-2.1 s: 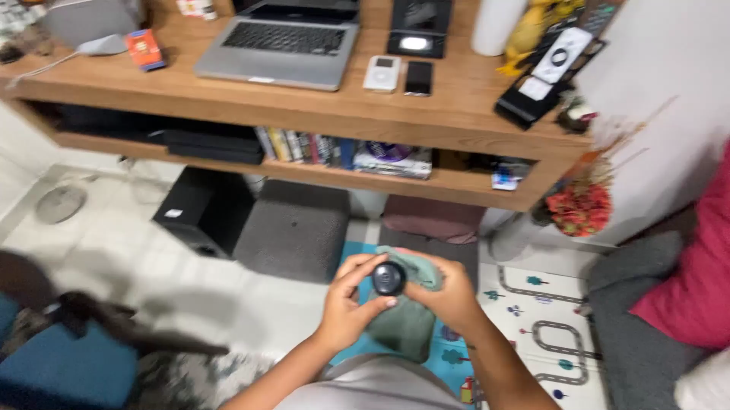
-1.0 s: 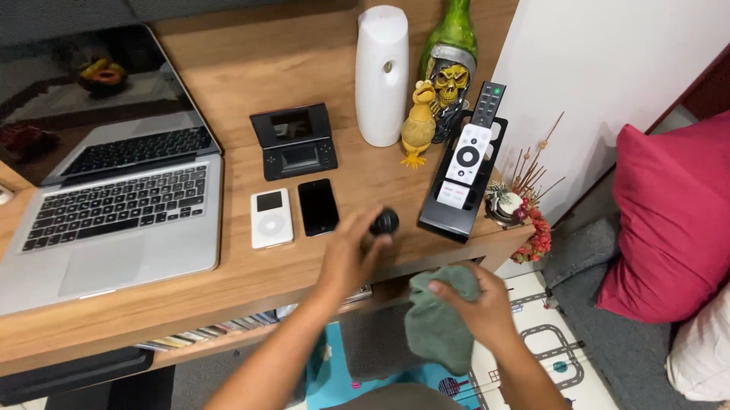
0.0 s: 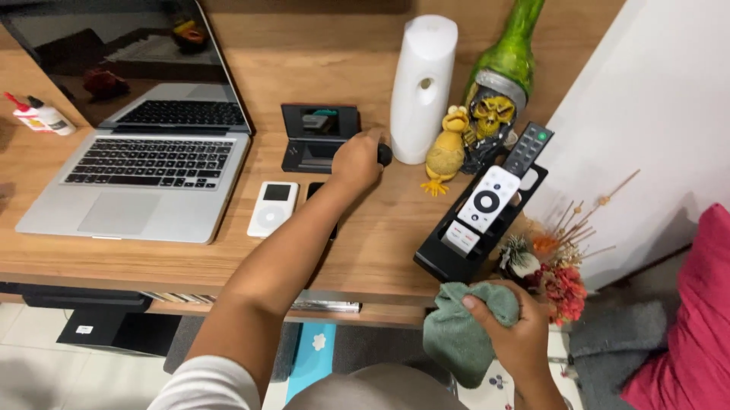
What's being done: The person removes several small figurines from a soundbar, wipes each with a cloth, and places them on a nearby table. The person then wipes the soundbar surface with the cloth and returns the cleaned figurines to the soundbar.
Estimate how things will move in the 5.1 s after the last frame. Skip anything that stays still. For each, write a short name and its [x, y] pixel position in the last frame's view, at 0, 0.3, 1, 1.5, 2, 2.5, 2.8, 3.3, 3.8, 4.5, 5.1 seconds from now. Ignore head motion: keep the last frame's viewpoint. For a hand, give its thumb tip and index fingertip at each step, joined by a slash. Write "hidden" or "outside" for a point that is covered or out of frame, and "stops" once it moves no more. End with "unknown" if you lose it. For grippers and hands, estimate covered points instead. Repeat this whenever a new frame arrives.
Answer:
green cleaning cloth: [462, 330] [449, 325] [350, 331] [178, 273] [244, 232] [237, 240] stops
brown gorilla figurine with red collar: hidden hidden hidden hidden outside outside outside outside [77, 207] outside outside
left hand: [374, 164]/[381, 141] [384, 188]/[378, 149] [248, 352]/[239, 334] [83, 378]/[82, 365] [96, 317]/[104, 306] [144, 240]/[143, 233] [159, 231]/[164, 224] [155, 228]/[157, 219] [5, 286]/outside outside outside
right hand: [470, 298]/[476, 290] [449, 299]/[456, 289] [294, 305]/[313, 313] [73, 296]/[130, 276] [156, 260]/[168, 216] outside outside outside [91, 233]/[95, 205] outside outside

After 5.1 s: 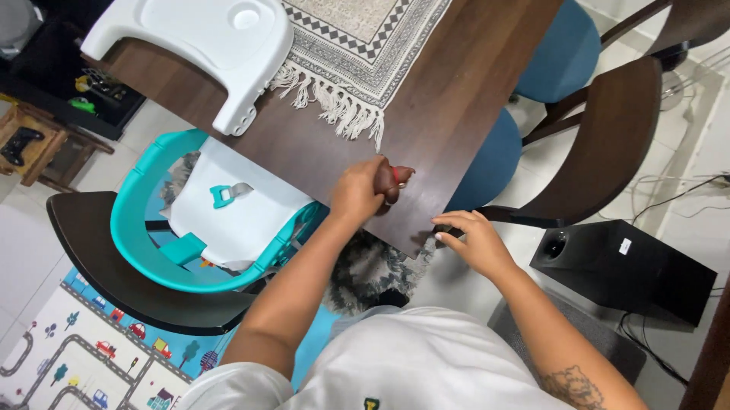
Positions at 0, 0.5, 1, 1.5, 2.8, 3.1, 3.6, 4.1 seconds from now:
teal Squidward figurine: hidden hidden hidden hidden hidden hidden outside [455, 218]
left hand: [382, 198]/[382, 159] [376, 194]/[387, 158] [632, 328]/[695, 301] outside unknown
right hand: [439, 234]/[433, 220] [463, 246]/[457, 232] outside unknown

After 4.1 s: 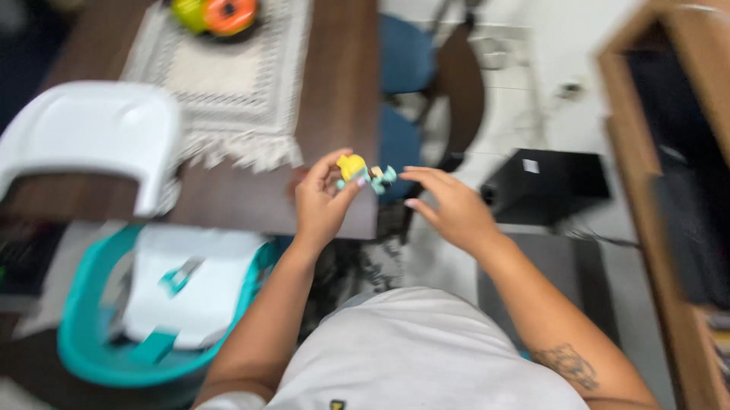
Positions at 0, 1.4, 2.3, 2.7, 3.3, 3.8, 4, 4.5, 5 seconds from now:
teal Squidward figurine: [363, 173] [275, 182] stops
yellow SpongeBob figurine: hidden hidden hidden hidden hidden outside outside outside [389, 170]
left hand: [364, 181]/[348, 151] [297, 186]/[284, 177] outside outside outside outside outside outside [387, 168]/[374, 155]
right hand: [410, 200]/[401, 176] [432, 301]/[435, 276] outside unknown

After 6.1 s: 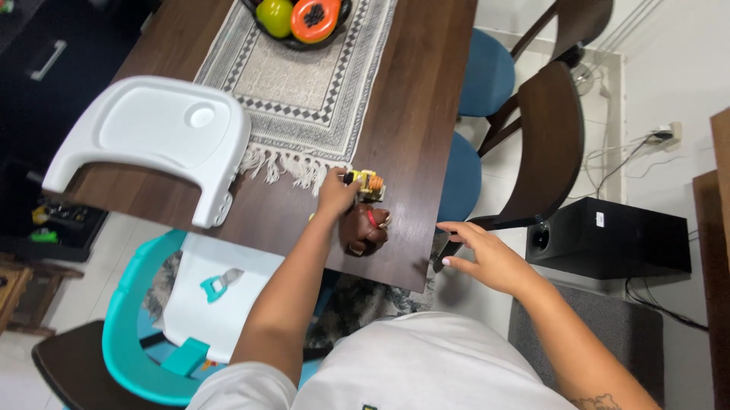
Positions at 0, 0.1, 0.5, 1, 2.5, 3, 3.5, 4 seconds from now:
tiny slim figurine with blue cap: hidden hidden hidden hidden hidden outside outside [423, 241]
left hand: [359, 181]/[344, 172] [365, 184]/[350, 164] [538, 246]/[549, 218] outside unknown
right hand: [446, 263]/[441, 227] [456, 262]/[453, 227] [573, 281]/[575, 247] outside unknown

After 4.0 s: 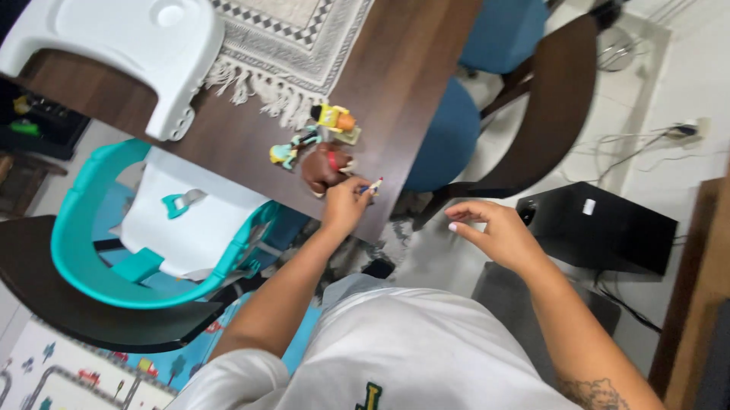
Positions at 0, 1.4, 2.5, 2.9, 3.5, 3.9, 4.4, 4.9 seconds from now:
blue and white Doraemon figurine: hidden hidden hidden hidden outside [417, 97] [390, 143] [397, 140]
left hand: [371, 193]/[370, 185] outside outside outside outside [423, 107]/[426, 72] [384, 144]/[391, 139] [390, 136]/[397, 134]
right hand: [454, 226]/[447, 212] outside unknown

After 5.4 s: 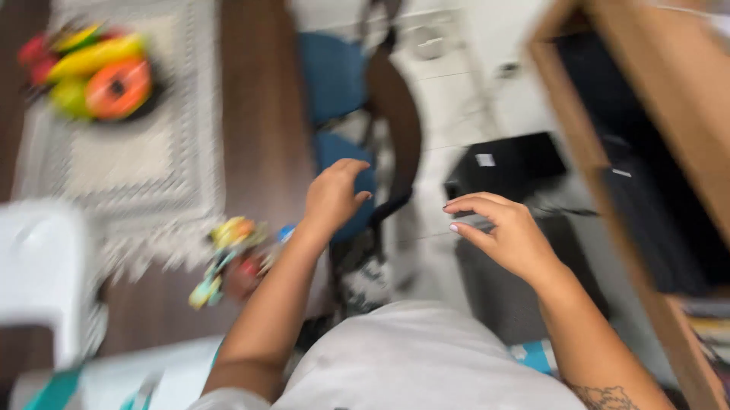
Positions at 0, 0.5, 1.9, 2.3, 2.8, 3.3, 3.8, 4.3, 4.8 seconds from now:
small red monster figurine: hidden hidden outside [705, 215] [258, 200] [267, 208] [283, 189] [282, 206] hidden
left hand: [361, 197]/[365, 166] outside outside [599, 219]/[605, 184] [281, 199]/[262, 181] [280, 215]/[275, 209] [292, 192]/[291, 182] [458, 165]/[466, 138] outside
right hand: [456, 228]/[447, 213] outside outside [661, 255]/[673, 213] [408, 253]/[392, 226] [343, 241]/[330, 223] [361, 223]/[351, 204] [529, 204]/[529, 175] outside

